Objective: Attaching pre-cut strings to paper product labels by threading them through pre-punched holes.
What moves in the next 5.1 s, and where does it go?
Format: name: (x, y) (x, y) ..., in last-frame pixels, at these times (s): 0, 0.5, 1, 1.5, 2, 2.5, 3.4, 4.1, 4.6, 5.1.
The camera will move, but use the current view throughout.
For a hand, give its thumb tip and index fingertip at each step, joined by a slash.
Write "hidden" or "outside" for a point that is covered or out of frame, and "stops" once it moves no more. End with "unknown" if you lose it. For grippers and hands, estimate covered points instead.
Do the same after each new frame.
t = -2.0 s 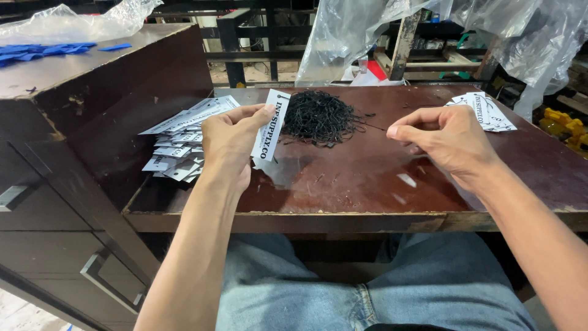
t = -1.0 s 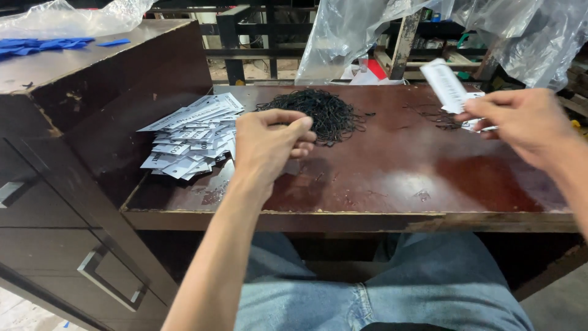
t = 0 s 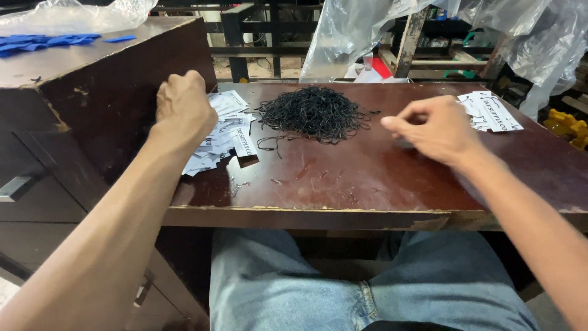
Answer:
white printed paper label: hidden hidden hidden (259, 102) (263, 114) (268, 127) (329, 139) (322, 122) (323, 124) (323, 130)
thin black string: (269, 144) (269, 144) (266, 144) (276, 140) (278, 139) (290, 135) hidden (323, 149) (332, 143) (331, 145)
left hand: (197, 109)/(198, 101) (189, 105)/(198, 98) (192, 83)/(210, 88) (253, 109)/(262, 102) (265, 105)/(255, 101) (276, 119)/(261, 98) (327, 115)/(320, 105) (299, 108)/(294, 105) (331, 126)/(317, 114) (330, 125)/(326, 119)
right hand: (382, 123)/(389, 127) (310, 131)/(307, 128) (275, 159)/(276, 157) (289, 139)/(293, 143) (286, 143)/(290, 146) (299, 125)/(299, 127) (334, 117)/(333, 108) (331, 112)/(331, 107) (343, 113)/(342, 107) (342, 113)/(339, 107)

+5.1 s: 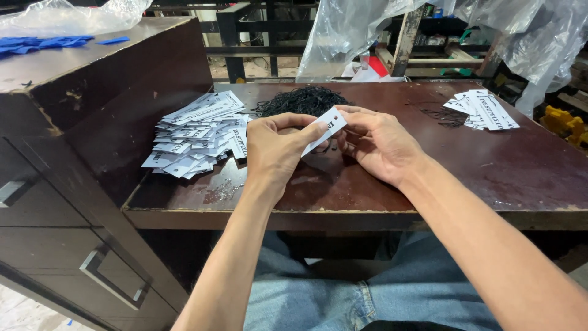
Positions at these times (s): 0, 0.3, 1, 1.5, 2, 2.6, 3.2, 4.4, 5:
white printed paper label: (320, 131) (320, 130) (320, 131) (319, 132) (312, 132) (309, 130) (297, 122) (295, 131) (302, 124)
thin black string: (328, 146) (328, 145) (328, 145) (327, 146) (325, 147) (330, 130) (335, 115) (371, 133) hidden
left hand: (327, 127)/(322, 121) (324, 128)/(321, 120) (327, 128)/(324, 121) (327, 129)/(322, 123) (326, 129)/(323, 125) (314, 124)/(312, 122) (299, 114)/(297, 114) (297, 113)/(290, 117) (304, 108)/(297, 108)
right hand: (339, 114)/(335, 109) (338, 113)/(333, 109) (339, 113)/(332, 109) (340, 101)/(330, 108) (326, 125)/(324, 114) (335, 124)/(338, 121) (350, 126)/(355, 121) (399, 153)/(400, 152) (313, 146)/(312, 150)

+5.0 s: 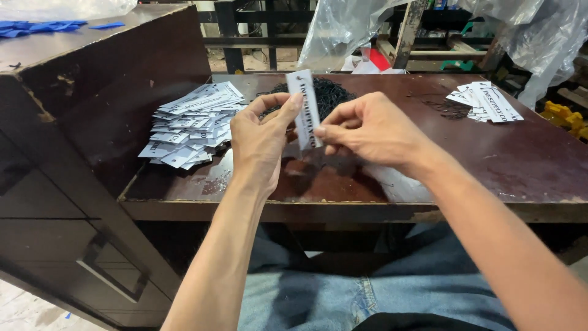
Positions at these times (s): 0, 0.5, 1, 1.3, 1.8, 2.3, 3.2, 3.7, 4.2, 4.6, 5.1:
white printed paper label: (305, 109) (497, 84) (492, 93) (487, 101) stops
white printed paper label: hidden hidden hidden hidden hidden (201, 82) (272, 120) (317, 139) (316, 144) stops
left hand: (306, 96)/(298, 96) (306, 98)/(307, 104) (257, 94)/(259, 93) (179, 98)/(190, 89) (210, 95)/(200, 71) (211, 72)/(216, 60) (280, 95)/(280, 92) (317, 111)/(313, 101) (319, 115)/(314, 104) stops
right hand: (315, 135)/(314, 140) (500, 95)/(503, 101) (434, 106)/(439, 108) (360, 116)/(358, 116) (341, 128)/(341, 128) (323, 126)/(322, 122) (302, 113)/(310, 118) (336, 108)/(329, 104) (323, 119)/(322, 113) (322, 121)/(320, 114) (325, 115)/(325, 113)

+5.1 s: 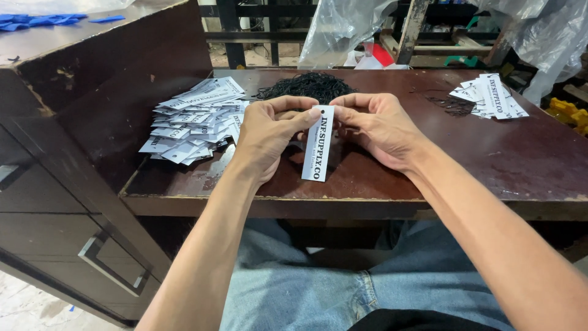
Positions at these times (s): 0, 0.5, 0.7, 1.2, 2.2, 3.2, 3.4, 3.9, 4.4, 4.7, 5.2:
white printed paper label: (318, 143) (320, 141) (321, 140) (319, 142) (318, 144) (321, 133) (316, 132) (312, 130) (299, 133) stops
thin black string: hidden hidden hidden hidden (314, 120) (318, 112) (318, 114) (317, 111) (318, 106) (325, 103) (336, 103)
left hand: (321, 114)/(317, 104) (319, 113)/(315, 106) (321, 112)/(316, 104) (316, 113)/(313, 106) (312, 120)/(309, 108) (311, 106)/(304, 97) (309, 104)/(302, 94) (300, 101)/(293, 96) (284, 103)/(281, 105) (281, 103)/(278, 104) (279, 103)/(276, 104)
right hand: (327, 111)/(327, 109) (320, 107)/(312, 113) (318, 109)/(309, 116) (304, 108)/(305, 117) (310, 115)/(316, 110) (324, 114)/(325, 116) (327, 120)/(328, 122) (329, 120)/(334, 112) (348, 116)/(357, 110) (364, 111)/(372, 107) (384, 108)/(393, 105)

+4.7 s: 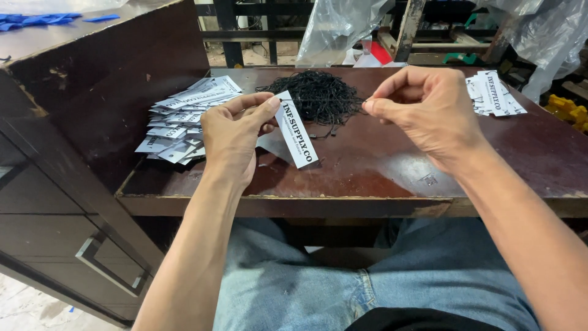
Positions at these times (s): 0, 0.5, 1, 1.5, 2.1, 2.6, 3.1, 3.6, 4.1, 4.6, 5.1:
white printed paper label: (295, 129) (295, 128) (296, 127) (298, 120) (330, 146) (280, 120) (302, 126) (332, 114) (344, 115) (386, 83) (485, 89)
thin black string: (323, 99) (334, 99) (351, 102) (364, 109) (363, 128) (317, 121) (325, 135) (333, 147) (336, 147) hidden hidden
left hand: (279, 100)/(276, 101) (276, 99)/(274, 100) (276, 97)/(273, 101) (276, 92)/(271, 92) (309, 117)/(307, 117) (249, 105)/(240, 104) (278, 107)/(269, 109) (294, 103)/(302, 99) (316, 110)/(314, 104) (267, 113)/(270, 85) (267, 117)/(281, 110)
right hand: (362, 107)/(371, 102) (383, 104)/(391, 101) (400, 108)/(409, 105) (403, 119)/(412, 118) (386, 139)/(390, 132) (379, 146)/(380, 133) (322, 132)/(315, 129) (343, 126)/(335, 126) (357, 129)/(347, 133) (395, 98)/(388, 95) (490, 81)/(510, 79)

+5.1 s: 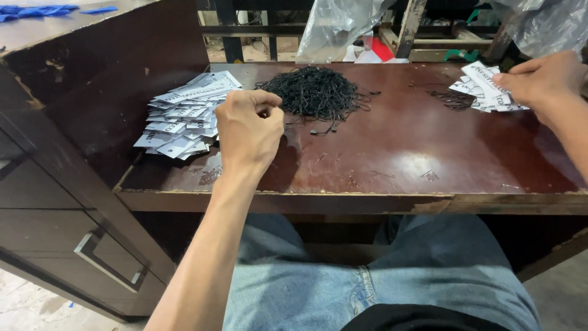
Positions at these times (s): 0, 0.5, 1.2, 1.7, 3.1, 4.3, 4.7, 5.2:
white printed paper label: (487, 85) (475, 85) stops
white printed paper label: hidden hidden hidden hidden (286, 94) (306, 119) (315, 123) (317, 123)
thin black string: hidden hidden hidden hidden (319, 101) (326, 122) (332, 123) (334, 124)
left hand: (268, 111)/(282, 104) (209, 81)/(223, 66) (220, 86)/(201, 67) (208, 79)/(195, 64) (286, 80)/(283, 71) (317, 88)/(315, 80) (320, 94)/(317, 85) (322, 97)/(319, 87)
right hand: (493, 76)/(513, 75) (361, 101)/(357, 93) (334, 102)/(328, 97) (319, 112)/(316, 107) (318, 88)/(317, 97) (313, 95)/(309, 90) (315, 87)/(311, 99) (318, 88)/(312, 98)

